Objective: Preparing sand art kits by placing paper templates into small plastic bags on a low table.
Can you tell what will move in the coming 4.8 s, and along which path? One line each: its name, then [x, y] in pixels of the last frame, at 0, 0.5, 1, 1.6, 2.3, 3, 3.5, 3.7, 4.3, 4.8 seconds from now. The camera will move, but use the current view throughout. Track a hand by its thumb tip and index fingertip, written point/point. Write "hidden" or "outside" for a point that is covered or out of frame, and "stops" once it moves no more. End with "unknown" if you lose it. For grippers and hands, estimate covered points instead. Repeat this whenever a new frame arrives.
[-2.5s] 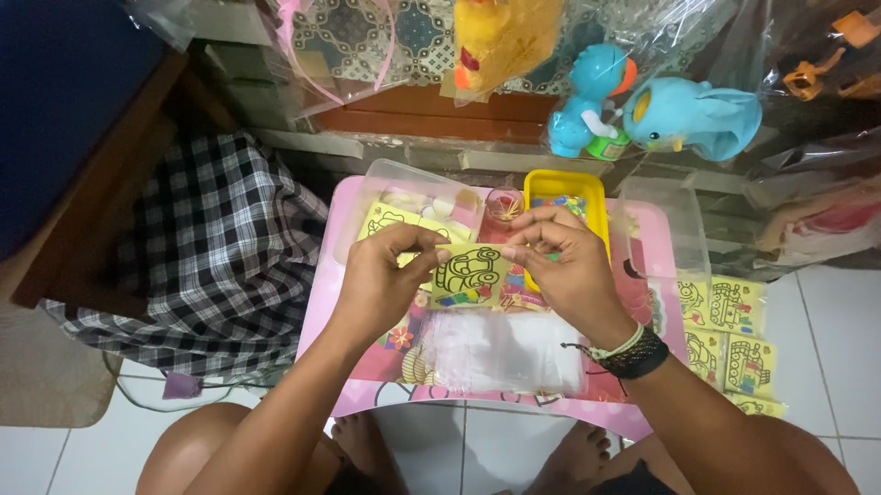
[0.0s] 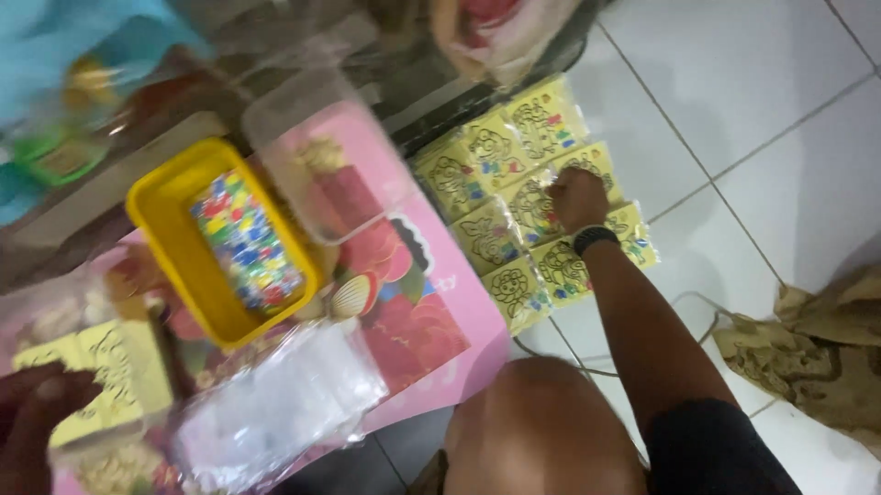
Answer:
bagged sand art kit with yellow vehicle template: [586, 176] [561, 158] stops
small clear plastic bag: hidden hidden [261, 369] [247, 373] [108, 380] [136, 400] [178, 377] [186, 393] outside outside
yellow paper template with fish drawing: [116, 374] [116, 374] [116, 374] [116, 374] [116, 374] [116, 374] [116, 374] [116, 374] [116, 374] [89, 378]
left hand: [52, 398]/[55, 388] [52, 415]/[52, 395] [12, 458]/[21, 432] outside [90, 440]/[90, 377] [180, 415]/[180, 389] [196, 415]/[191, 391] [192, 425]/[198, 391] outside outside
right hand: [553, 190]/[555, 190] [420, 79]/[411, 67] [268, 362]/[239, 327] [238, 340]/[239, 344] [169, 356]/[181, 359] [144, 434]/[51, 412] [206, 392]/[189, 384] [198, 383]/[193, 378] [178, 330]/[151, 276] [167, 307]/[131, 283]

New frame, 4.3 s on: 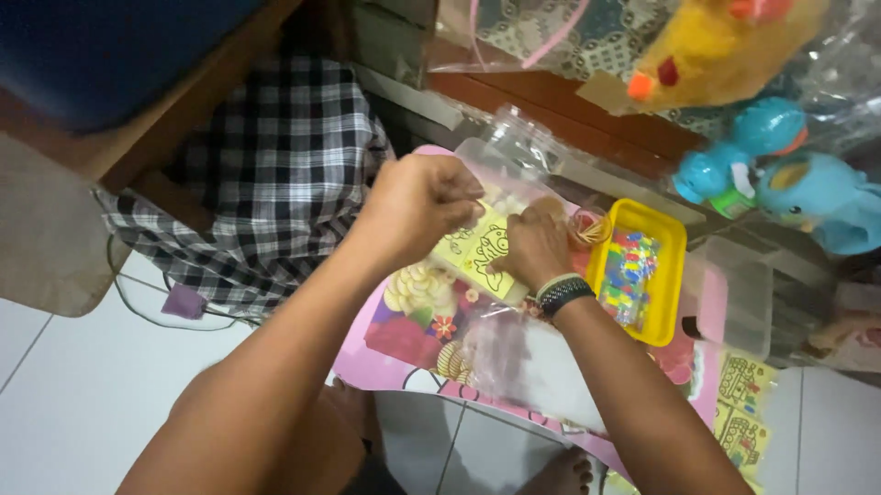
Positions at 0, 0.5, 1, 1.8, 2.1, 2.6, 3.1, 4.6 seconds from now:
small clear plastic bag: [512, 154] [498, 141] [501, 144] [584, 280] [587, 288] [581, 290] [590, 281] [585, 279]
yellow paper template with fish drawing: [487, 250] [487, 253] [569, 250] [699, 247] [691, 256] [664, 268] [647, 279] [578, 330]
left hand: [471, 214]/[479, 194] [461, 204]/[465, 184] [466, 204]/[467, 185] [544, 300]/[554, 286] [547, 311]/[559, 291] [552, 311]/[561, 284] [556, 307]/[564, 280] [559, 328]/[557, 318]
right hand: [490, 267]/[513, 227] [505, 252]/[515, 223] [601, 244]/[607, 249] [708, 266]/[708, 263] [706, 267]/[699, 272] [692, 274]/[677, 266] [682, 276]/[666, 255] [593, 297]/[586, 291]

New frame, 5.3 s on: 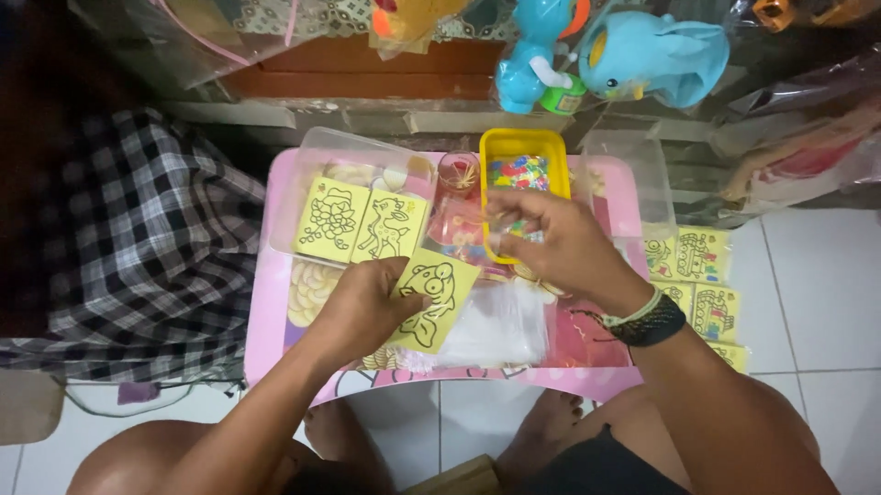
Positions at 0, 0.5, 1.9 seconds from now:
small clear plastic bag: [453, 241] [437, 227] [452, 221]
yellow paper template with fish drawing: [429, 298] [403, 280] [426, 271]
left hand: [422, 311]/[421, 298] [395, 291]/[390, 282] [413, 282]/[399, 280]
right hand: [503, 238]/[489, 196] [522, 235]/[510, 212] [545, 198]/[537, 185]

